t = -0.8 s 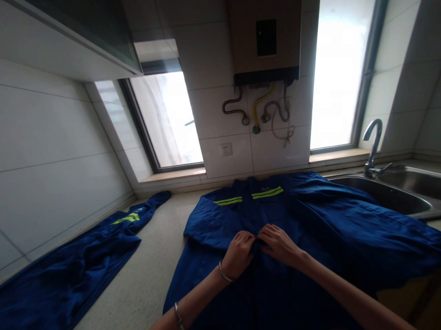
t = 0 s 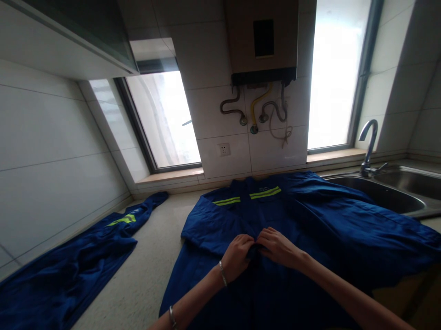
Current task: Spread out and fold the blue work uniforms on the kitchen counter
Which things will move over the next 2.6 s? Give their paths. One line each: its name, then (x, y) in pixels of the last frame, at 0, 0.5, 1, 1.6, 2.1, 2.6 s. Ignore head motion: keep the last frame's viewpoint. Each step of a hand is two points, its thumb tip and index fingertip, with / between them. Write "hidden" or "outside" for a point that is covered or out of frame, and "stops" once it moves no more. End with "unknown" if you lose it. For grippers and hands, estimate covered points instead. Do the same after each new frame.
left hand: (249, 252)/(258, 248) (251, 255)/(257, 251) (253, 257)/(257, 255) (252, 263)/(253, 263) (245, 256)/(252, 256) (248, 262)/(251, 259)
right hand: (260, 250)/(258, 248) (260, 251)/(259, 252) (259, 254)/(261, 256) (259, 259)/(260, 258) (258, 254)/(259, 254) (257, 258)/(259, 258)

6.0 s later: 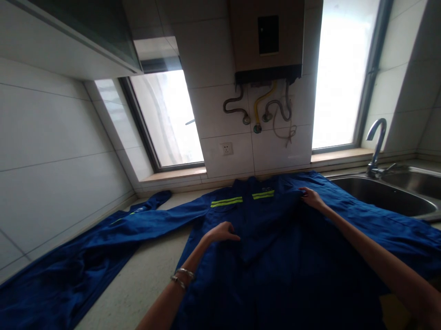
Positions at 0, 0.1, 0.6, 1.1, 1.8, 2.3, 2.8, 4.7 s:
left hand: (237, 239)/(232, 235) (236, 236)/(234, 233) (218, 248)/(224, 244) (236, 224)/(233, 229) (252, 191)/(250, 195) (256, 181)/(256, 184) (260, 197)/(254, 201) unknown
right hand: (302, 197)/(299, 190) (303, 195)/(299, 187) (311, 200)/(296, 195) (301, 189)/(307, 197) (282, 201)/(275, 199) (286, 210)/(277, 209) (306, 190)/(302, 188) (260, 246)/(264, 229)

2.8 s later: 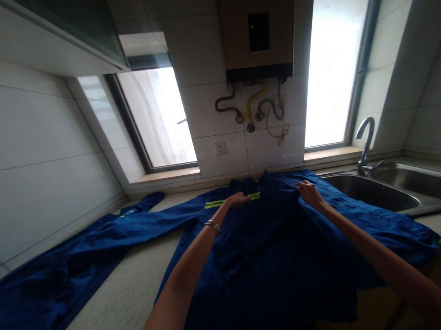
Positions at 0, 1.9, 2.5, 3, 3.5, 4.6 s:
right hand: (298, 189)/(295, 187) (251, 247)/(255, 229) (266, 236)/(267, 229) (272, 230)/(272, 225) (257, 234)/(253, 230) (259, 234)/(259, 232)

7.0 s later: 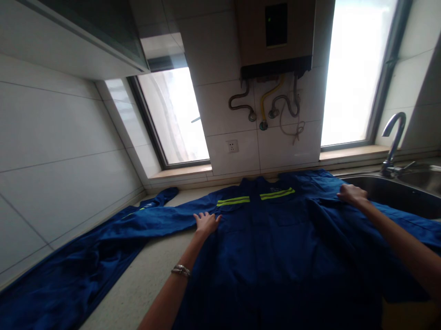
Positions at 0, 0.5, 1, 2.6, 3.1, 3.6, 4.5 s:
blue work jacket with yellow reflective stripes: (265, 247) (260, 241) (257, 238) (263, 250) (263, 250) (263, 250) (261, 238)
left hand: (221, 216)/(214, 219) (218, 206)/(217, 207) (206, 206)/(204, 202) (210, 215)/(212, 209) (210, 215)/(212, 209) (207, 213)/(207, 212) (201, 213)/(202, 214)
right hand: (338, 194)/(341, 196) (297, 173)/(295, 170) (303, 176)/(302, 176) unknown

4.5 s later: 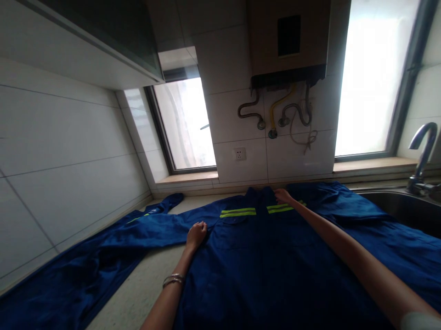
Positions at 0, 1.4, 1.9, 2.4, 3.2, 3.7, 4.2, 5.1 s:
left hand: (205, 223)/(205, 224) (251, 212)/(246, 203) (246, 205)/(248, 202) unknown
right hand: (274, 192)/(274, 192) (275, 212)/(277, 210) (279, 208)/(275, 206) (286, 204)/(287, 204) (287, 196)/(287, 197) unknown

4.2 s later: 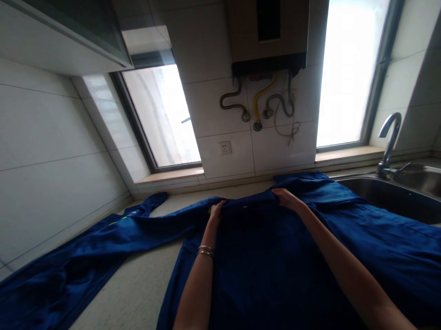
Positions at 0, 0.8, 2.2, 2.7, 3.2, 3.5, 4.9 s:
blue work jacket with yellow reflective stripes: (254, 253) (254, 254) (251, 247) (251, 246) stops
left hand: (227, 200)/(225, 204) (229, 199)/(231, 193) (229, 187)/(230, 189) (239, 203)/(234, 197) unknown
right hand: (271, 192)/(271, 193) (271, 193)/(269, 190) (267, 182)/(262, 181) unknown

